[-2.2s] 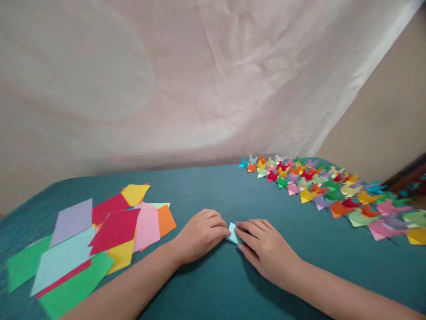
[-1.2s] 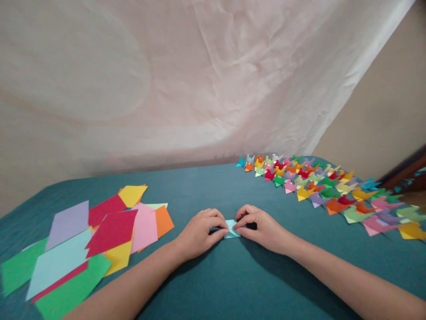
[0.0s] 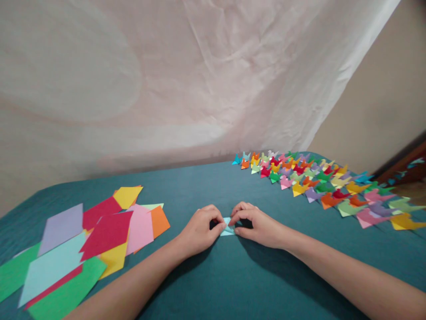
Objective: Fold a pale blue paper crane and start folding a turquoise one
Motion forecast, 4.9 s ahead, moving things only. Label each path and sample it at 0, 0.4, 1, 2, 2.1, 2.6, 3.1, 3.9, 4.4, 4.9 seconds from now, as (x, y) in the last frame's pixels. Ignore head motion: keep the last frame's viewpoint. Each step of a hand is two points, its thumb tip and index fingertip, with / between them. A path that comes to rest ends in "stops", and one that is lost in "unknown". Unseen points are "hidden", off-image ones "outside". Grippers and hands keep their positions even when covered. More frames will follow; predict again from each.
left hand: (224, 225)/(224, 229) (223, 224)/(223, 228) (223, 224)/(223, 228) (225, 244)/(226, 227) (230, 250)/(227, 228) (233, 255)/(227, 228) stops
right hand: (238, 230)/(231, 228) (238, 231)/(230, 230) (249, 236)/(227, 236) (244, 239)/(227, 236) (244, 238)/(227, 235) (246, 238)/(227, 232) (245, 237)/(227, 233) (244, 238)/(229, 236) (245, 239)/(228, 235) (246, 237)/(231, 239)

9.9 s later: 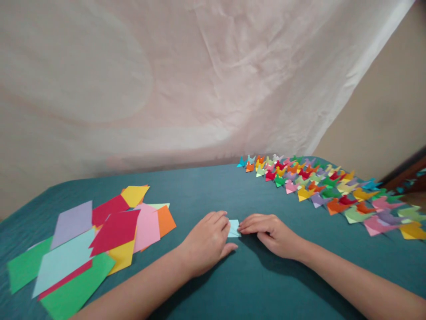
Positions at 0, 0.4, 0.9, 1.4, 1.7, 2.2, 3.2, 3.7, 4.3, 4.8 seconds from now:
left hand: (237, 248)/(233, 229) (230, 230)/(232, 227) (230, 233)/(228, 222) (229, 231)/(227, 220) (232, 231)/(233, 219) (239, 242)/(242, 226) (234, 237)/(232, 236) (233, 235)/(233, 236) (232, 234)/(233, 236) (232, 231)/(233, 234)
right hand: (257, 230)/(239, 237) (251, 235)/(234, 235) (246, 240)/(235, 239) (244, 236)/(243, 238) (243, 235)/(243, 227) (247, 225)/(246, 231) (241, 234)/(243, 237) stops

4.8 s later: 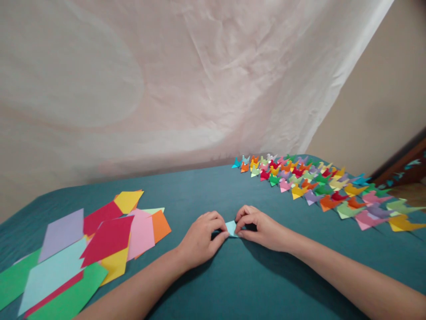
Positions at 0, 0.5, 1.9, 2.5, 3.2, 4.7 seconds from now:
left hand: (227, 233)/(228, 236) (227, 231)/(228, 235) (248, 278)/(236, 237) (245, 274)/(238, 237) (243, 271)/(237, 237) (237, 266)/(236, 237)
right hand: (239, 235)/(237, 237) (239, 237)/(239, 238) (245, 229)/(239, 232) (245, 238)/(234, 239) (243, 239)/(237, 237) (246, 241)/(238, 240)

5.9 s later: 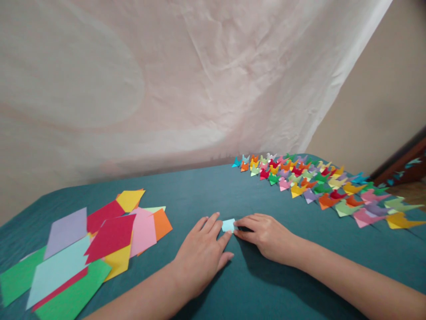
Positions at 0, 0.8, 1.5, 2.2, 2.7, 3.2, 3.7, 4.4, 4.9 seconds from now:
pale blue folded origami paper: (228, 226) (228, 226) (229, 224) (225, 229) (230, 234) stops
left hand: (232, 255)/(232, 235) (223, 235)/(222, 229) (222, 227)/(227, 223) (224, 225)/(228, 219) (224, 243)/(229, 243) (223, 247)/(230, 240) (219, 246)/(227, 245) (213, 251)/(232, 239) (221, 251)/(233, 244)
right hand: (243, 237)/(235, 235) (241, 232)/(234, 235) (244, 231)/(229, 219) (233, 234)/(229, 236) (236, 241)/(236, 244) (236, 236)/(236, 242) (236, 235)/(236, 240) (235, 233)/(236, 238) (235, 231)/(234, 236)

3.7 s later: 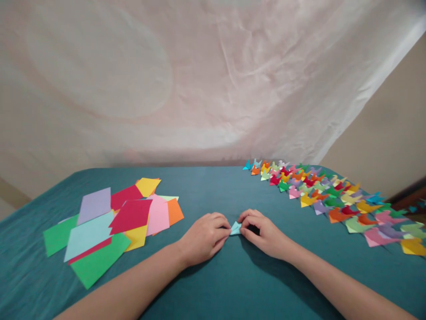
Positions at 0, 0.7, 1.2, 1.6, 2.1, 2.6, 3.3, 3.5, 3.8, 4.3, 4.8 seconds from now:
left hand: (228, 237)/(235, 237) (221, 241)/(241, 232) (229, 241)/(240, 237) (229, 240)/(238, 235) (228, 241)/(239, 234) (230, 242)/(239, 235) (231, 242)/(239, 235) (231, 242)/(239, 235) (231, 243)/(240, 235) (229, 248)/(239, 239) (220, 246)/(239, 235)
right hand: (243, 230)/(243, 235) (243, 228)/(243, 233) (242, 227)/(242, 231) (243, 226)/(242, 230) (243, 226)/(242, 230) (243, 226)/(242, 230) (248, 239)/(240, 236) stops

